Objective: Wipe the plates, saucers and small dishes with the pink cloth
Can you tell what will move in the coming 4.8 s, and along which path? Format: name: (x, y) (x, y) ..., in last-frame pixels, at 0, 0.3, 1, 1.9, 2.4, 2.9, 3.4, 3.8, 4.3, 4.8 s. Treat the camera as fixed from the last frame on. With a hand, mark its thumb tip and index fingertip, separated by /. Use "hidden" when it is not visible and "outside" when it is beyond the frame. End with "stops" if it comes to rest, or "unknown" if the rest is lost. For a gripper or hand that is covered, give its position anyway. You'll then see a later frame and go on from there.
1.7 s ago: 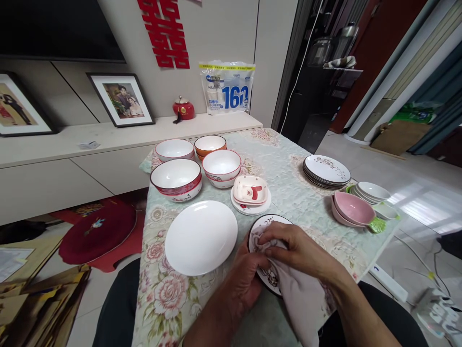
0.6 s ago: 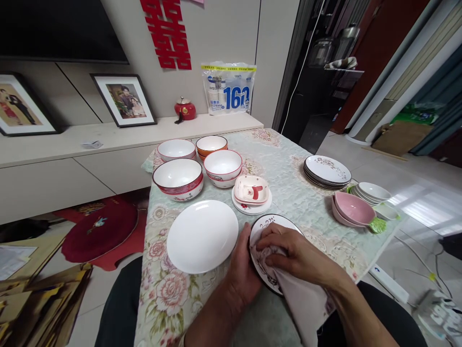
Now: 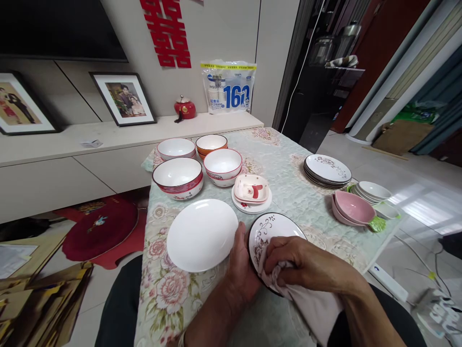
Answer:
pink cloth: (307, 297) (288, 288) (288, 287) (295, 258) (295, 263) (300, 299) (303, 272) (320, 293) (308, 300) (289, 233)
left hand: (248, 221)/(276, 223) (252, 224)/(269, 224) stops
right hand: (277, 279)/(264, 281) (262, 240)/(253, 234) (269, 241)/(258, 234) (288, 219)/(280, 210) (300, 229)/(298, 231) (270, 267)/(259, 263) (285, 231)/(276, 225) (292, 255)/(280, 252) (281, 263)/(263, 252) (297, 223)/(287, 212)

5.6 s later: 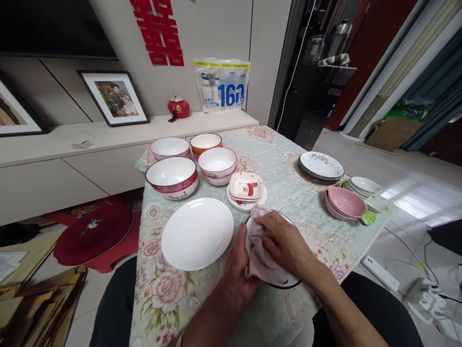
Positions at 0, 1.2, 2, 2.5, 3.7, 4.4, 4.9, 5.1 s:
pink cloth: (261, 251) (271, 256) (283, 263) (257, 248) (262, 220) (287, 242) (307, 200) (307, 200)
left hand: (249, 224)/(263, 220) (247, 222)/(266, 221) (247, 224)/(268, 222) (247, 224)/(265, 222) (248, 223)/(263, 218) (265, 235)/(265, 222) (256, 228)/(265, 226) (256, 227)/(268, 225)
right hand: (269, 235)/(256, 225) (270, 270)/(256, 247) (292, 257)/(268, 255) (268, 249)/(248, 245) (268, 222)/(255, 211) (300, 238)/(279, 232) (295, 215)/(289, 214) (288, 223)/(279, 217)

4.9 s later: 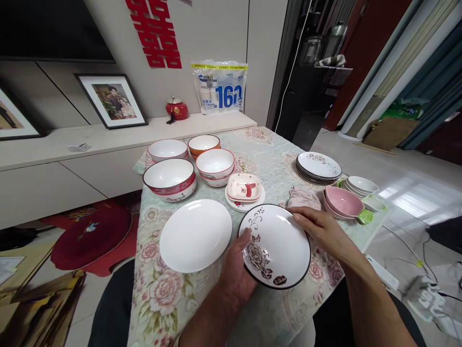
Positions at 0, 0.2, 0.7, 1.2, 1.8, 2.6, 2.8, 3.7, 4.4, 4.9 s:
white floral plate with dark rim: (274, 246) (277, 246) (303, 228) (288, 222) (275, 247) (274, 251) stops
pink cloth: (304, 200) (304, 200) (304, 200) (304, 200) (304, 200) (295, 210) (285, 213) (248, 222) (256, 217) (265, 249)
left hand: (253, 229)/(263, 226) (254, 228)/(266, 225) (256, 227)/(268, 222) (247, 222)/(267, 222) (255, 230)/(264, 230) (268, 242)/(258, 220) (269, 246)/(259, 218) (270, 256)/(263, 228) (248, 222)/(264, 220) (240, 221)/(267, 217)
right hand: (292, 215)/(287, 214) (286, 223)/(277, 217) (315, 209)/(312, 203) (306, 222)/(294, 206) (271, 265)/(250, 238) (302, 211)/(295, 207) (285, 215)/(277, 214) (251, 236)/(242, 240) (253, 231)/(247, 232) (263, 274)/(264, 288)

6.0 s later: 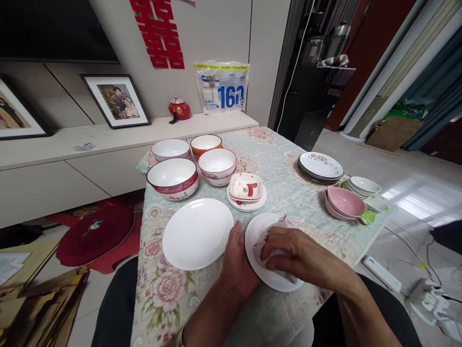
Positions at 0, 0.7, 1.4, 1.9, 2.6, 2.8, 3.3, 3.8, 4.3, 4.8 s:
pink cloth: (274, 246) (297, 236) (294, 234) (264, 227) (291, 234) (290, 254) (275, 239) (297, 249) (276, 230) (277, 247)
left hand: (246, 219)/(273, 218) (260, 230)/(263, 220) (256, 227)/(261, 220) (251, 225)/(266, 219) (253, 225)/(267, 222) (253, 225)/(269, 222) (245, 223)/(266, 223) (251, 226)/(265, 220) (252, 227)/(268, 221) (254, 226)/(272, 222)
right hand: (264, 259)/(263, 263) (297, 228)/(296, 236) (303, 238)/(293, 238) (263, 242)/(257, 245) (296, 235)/(293, 238) (295, 257)/(294, 260) (262, 262)/(257, 273) (310, 263)/(308, 272) (266, 240)/(264, 247) (269, 247)/(267, 254)

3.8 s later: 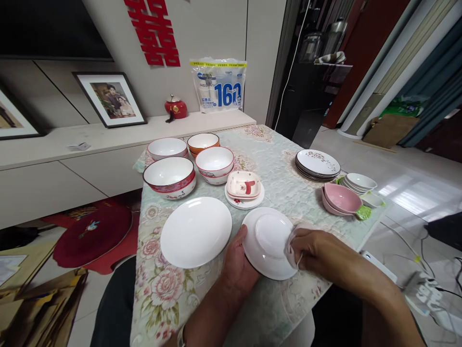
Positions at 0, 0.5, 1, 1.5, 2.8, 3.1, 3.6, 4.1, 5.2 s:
pink cloth: (295, 246) (273, 227) (275, 243) (272, 240) (295, 233) (278, 216) (267, 237) (278, 216) (288, 209)
right hand: (307, 259)/(305, 268) (264, 237)/(262, 244) (266, 244)/(264, 251) (263, 246)/(261, 250) (293, 226)/(295, 237) (277, 225)/(268, 224) (261, 263)/(254, 270) (279, 215)/(277, 219) (290, 219)/(281, 221)

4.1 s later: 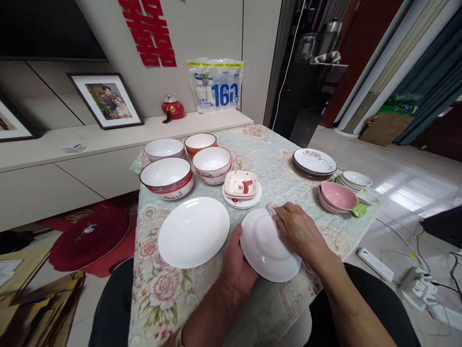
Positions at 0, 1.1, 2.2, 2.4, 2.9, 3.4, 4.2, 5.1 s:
pink cloth: (276, 215) (285, 207) (276, 205) (269, 204) (278, 206) (287, 206) (276, 213) (281, 218)
left hand: (248, 222)/(262, 218) (249, 226)/(257, 222) (247, 222)/(257, 218) (252, 232)/(253, 227) (249, 223)/(259, 219) (252, 238)/(252, 224) (249, 224)/(262, 219) (249, 225)/(261, 219)
right hand: (277, 214)/(274, 217) (288, 218)/(279, 220) (283, 222)/(265, 210) (279, 221)/(260, 213) (282, 223)/(269, 215) (284, 216)/(283, 223) (274, 228)/(265, 226) (284, 224)/(279, 229)

